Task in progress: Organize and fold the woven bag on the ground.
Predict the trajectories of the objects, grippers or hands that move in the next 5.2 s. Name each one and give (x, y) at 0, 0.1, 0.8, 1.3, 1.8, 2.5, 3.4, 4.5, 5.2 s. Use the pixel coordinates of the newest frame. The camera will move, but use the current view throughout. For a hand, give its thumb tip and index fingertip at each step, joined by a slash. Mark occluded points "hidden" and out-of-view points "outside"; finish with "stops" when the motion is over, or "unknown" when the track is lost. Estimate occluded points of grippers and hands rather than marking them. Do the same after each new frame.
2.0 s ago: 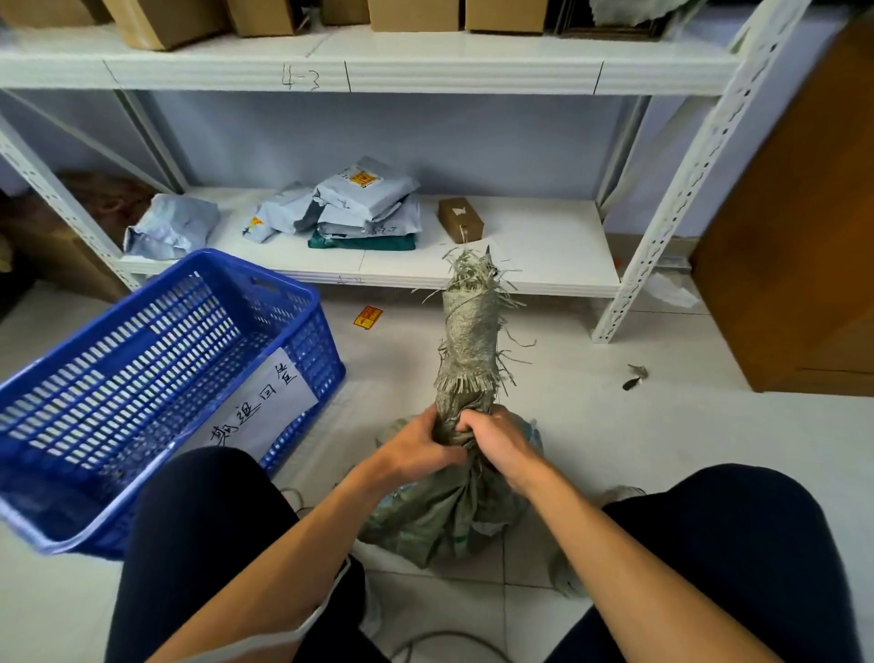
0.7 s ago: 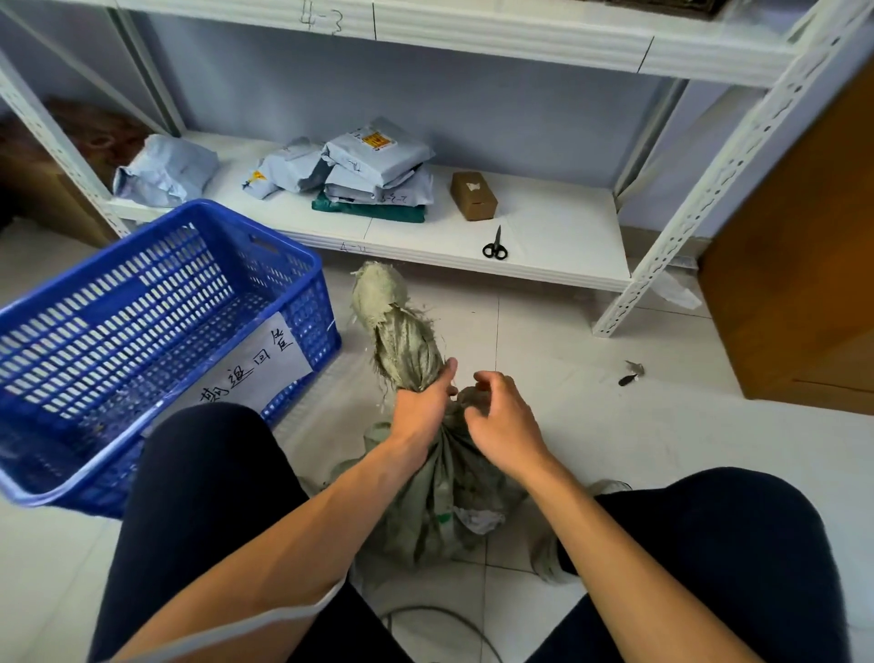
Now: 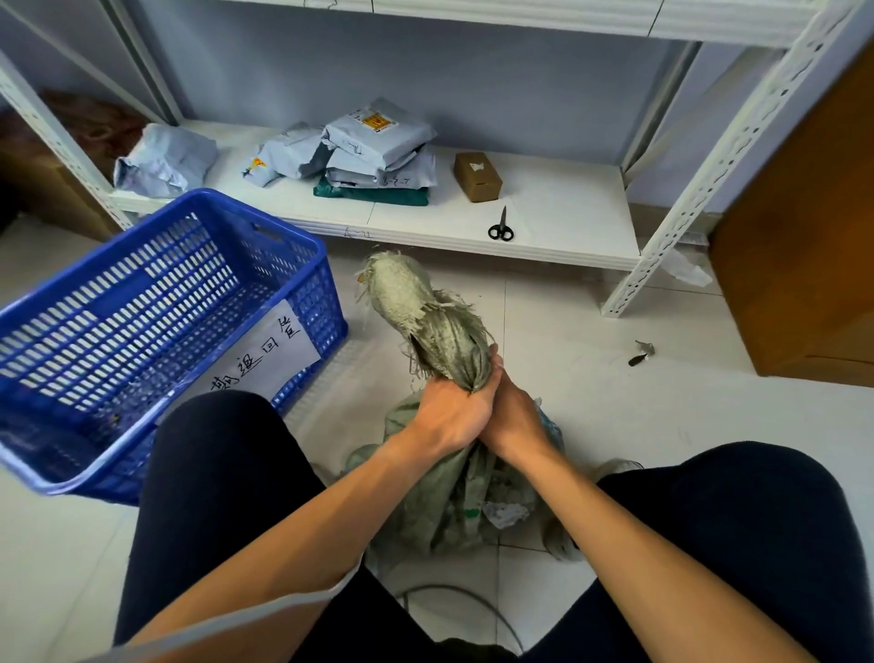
green woven bag: (448, 465) (450, 468) (461, 456) (463, 479) (459, 474) (459, 457) (454, 463) (468, 483) (468, 493)
left hand: (496, 360)/(492, 342) (500, 363)/(501, 345) (452, 345)/(432, 319) (466, 416)/(485, 395) (453, 402)/(483, 377) (453, 382)/(478, 363) (434, 362)/(443, 344) (461, 405)/(466, 388) (451, 405)/(451, 408)
right hand: (461, 386)/(478, 358) (466, 386)/(470, 372) (496, 387)/(495, 394) (474, 419)/(472, 421) (461, 413)/(463, 412) (469, 384)/(460, 392) (439, 396)/(455, 398) (481, 416)/(489, 417) (482, 417)/(493, 426)

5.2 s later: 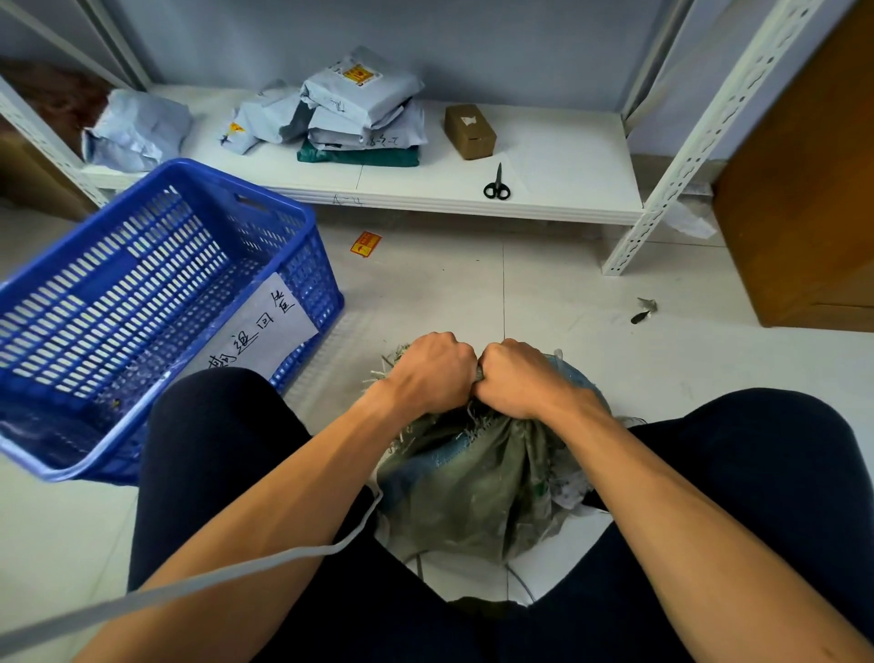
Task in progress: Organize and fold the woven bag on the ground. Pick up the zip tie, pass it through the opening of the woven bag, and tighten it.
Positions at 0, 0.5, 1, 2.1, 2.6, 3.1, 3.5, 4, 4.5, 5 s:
green woven bag: (475, 458) (470, 418) (474, 383) (455, 298) (465, 266) (466, 264) (458, 270) stops
left hand: (454, 371)/(454, 374) (497, 352)/(465, 356) (505, 309)/(461, 335) (448, 201)/(469, 254) (468, 209)/(467, 248) (470, 221)/(462, 235) (464, 231)/(452, 245) (463, 231)/(449, 242) (472, 235)/(456, 247) (477, 225)/(462, 240)
right hand: (486, 382)/(498, 390) (492, 348)/(479, 330) (488, 341)/(482, 323) (476, 227)/(456, 236) (509, 213)/(505, 225) (519, 198)/(526, 191) (530, 186)/(538, 187) (529, 193)/(532, 199) (534, 195)/(527, 197) (547, 193)/(540, 194)

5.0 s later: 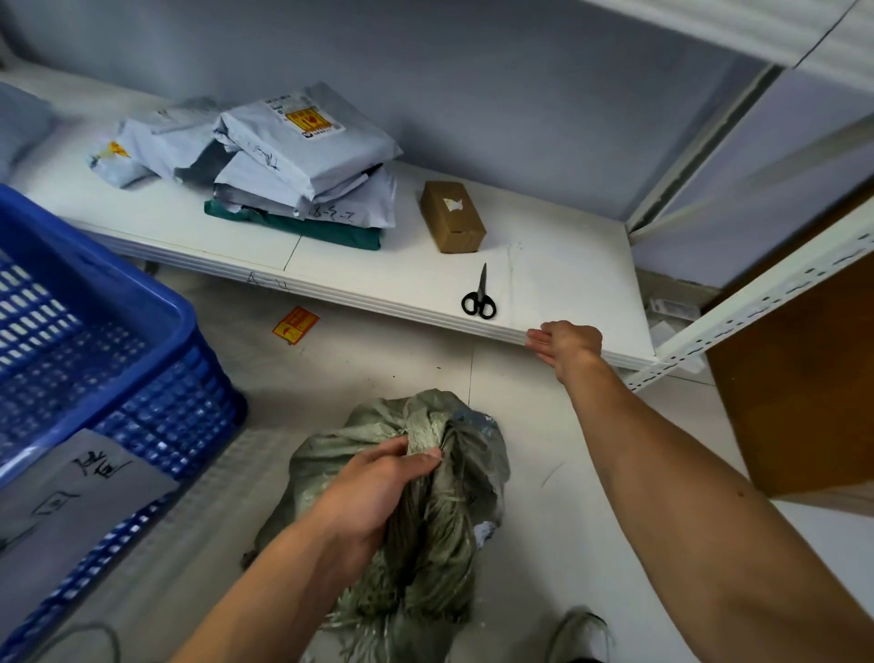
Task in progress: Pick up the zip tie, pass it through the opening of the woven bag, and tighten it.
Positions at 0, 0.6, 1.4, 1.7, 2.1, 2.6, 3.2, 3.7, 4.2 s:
green woven bag: (407, 513) (404, 495) (403, 508) (409, 552) outside outside outside outside outside
white zip tie: (516, 294) (507, 294) (529, 310) (537, 363) (508, 618) outside outside outside (384, 577)
left hand: (456, 448)/(425, 421) (443, 446)/(420, 426) (449, 466)/(421, 445) (426, 519)/(432, 516) outside outside outside outside outside
right hand: (548, 332)/(540, 333) (527, 336)/(519, 336) (564, 331)/(562, 329) (580, 401)/(572, 402) outside outside outside outside outside

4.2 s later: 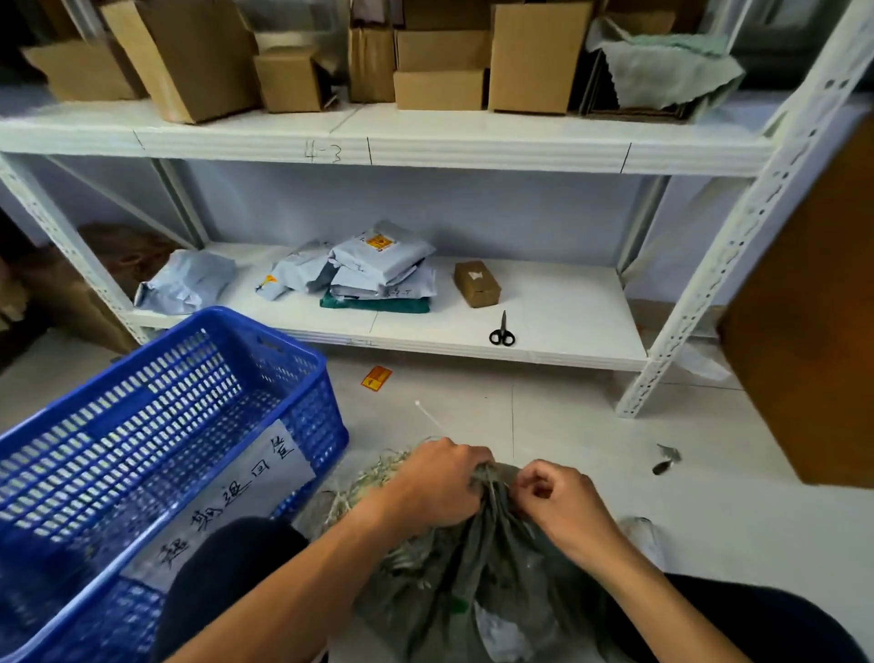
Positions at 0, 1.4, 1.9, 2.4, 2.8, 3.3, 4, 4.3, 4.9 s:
green woven bag: (471, 554) (460, 452) (453, 458) (456, 463) (455, 465) (453, 467) (453, 460) stops
white zip tie: (440, 427) (471, 385) (468, 395) (480, 415) (475, 418) (479, 418) (472, 439) hidden hidden
left hand: (468, 482)/(490, 469) (471, 407)/(487, 405) (471, 402)/(476, 417) (480, 421)/(484, 430) (480, 427)/(478, 429) (475, 435)/(476, 428) (463, 441)/(471, 406) (454, 444)/(472, 409) (464, 429)/(432, 428)
right hand: (514, 496)/(510, 498) (490, 404)/(487, 406) (473, 413)/(478, 415) (487, 389)/(481, 402) (488, 397)/(484, 405) (485, 413)/(477, 394) (464, 440)/(457, 402) (458, 438)/(458, 401) (462, 431)/(465, 407)

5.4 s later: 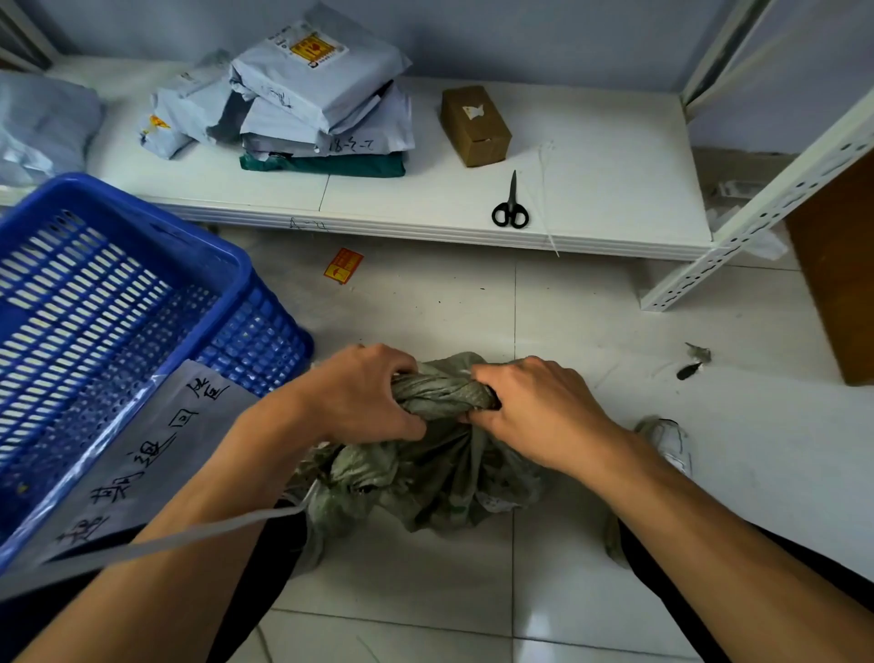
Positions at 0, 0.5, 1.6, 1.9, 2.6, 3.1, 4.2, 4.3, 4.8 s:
green woven bag: (430, 444) (437, 415) (441, 444) (446, 446) (449, 447) (448, 447) (444, 452) (443, 451) (437, 450)
white zip tie: hidden (486, 344) (447, 358) (447, 364) (457, 357) (453, 359) (488, 368) (485, 366) (448, 357)
left hand: (423, 425)/(419, 406) (392, 355)/(405, 308) (443, 356)/(431, 400) (447, 383)/(449, 402) (462, 349)/(463, 379) (462, 367)/(421, 336) (469, 370)/(466, 392) (470, 371)/(465, 401) (470, 375)/(461, 404)
right hand: (453, 404)/(464, 388) (473, 384)/(489, 376) (462, 421)/(473, 373) (462, 424)/(465, 382) (453, 414)/(461, 350) (473, 415)/(468, 356) (483, 412)/(466, 353) (481, 412)/(466, 355) (470, 412)/(458, 356)

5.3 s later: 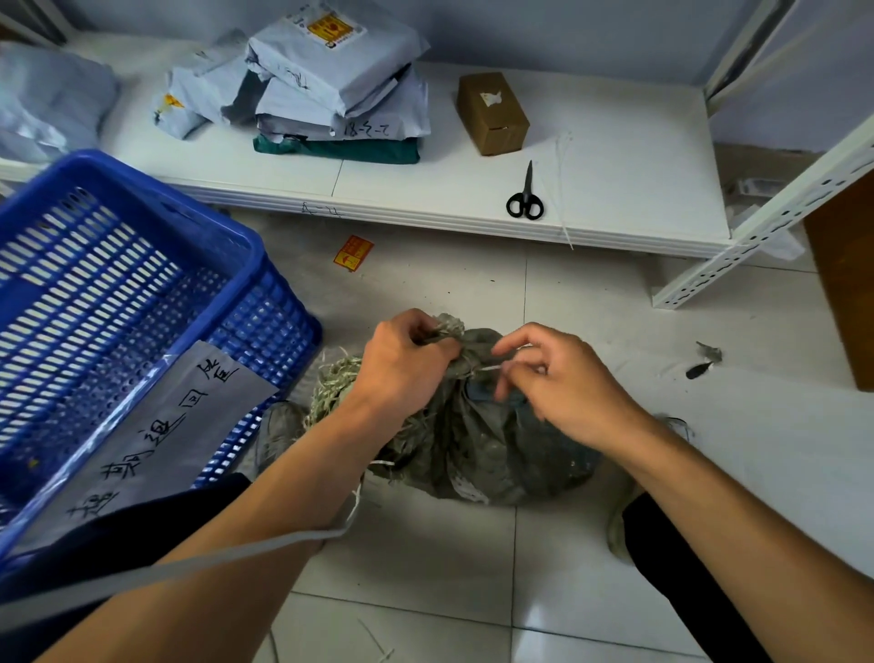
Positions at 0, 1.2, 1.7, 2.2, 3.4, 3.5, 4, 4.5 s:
green woven bag: (457, 424) (470, 409) (468, 412) stops
white zip tie: (489, 368) (507, 322) (488, 325) stops
left hand: (456, 341)/(452, 340) (472, 305)/(471, 335) (475, 307)/(474, 334) (474, 307)/(473, 337) (476, 306)/(471, 339) (476, 306)/(474, 339) stops
right hand: (506, 361)/(492, 353) (511, 322)/(488, 338) (498, 331)/(487, 350) stops

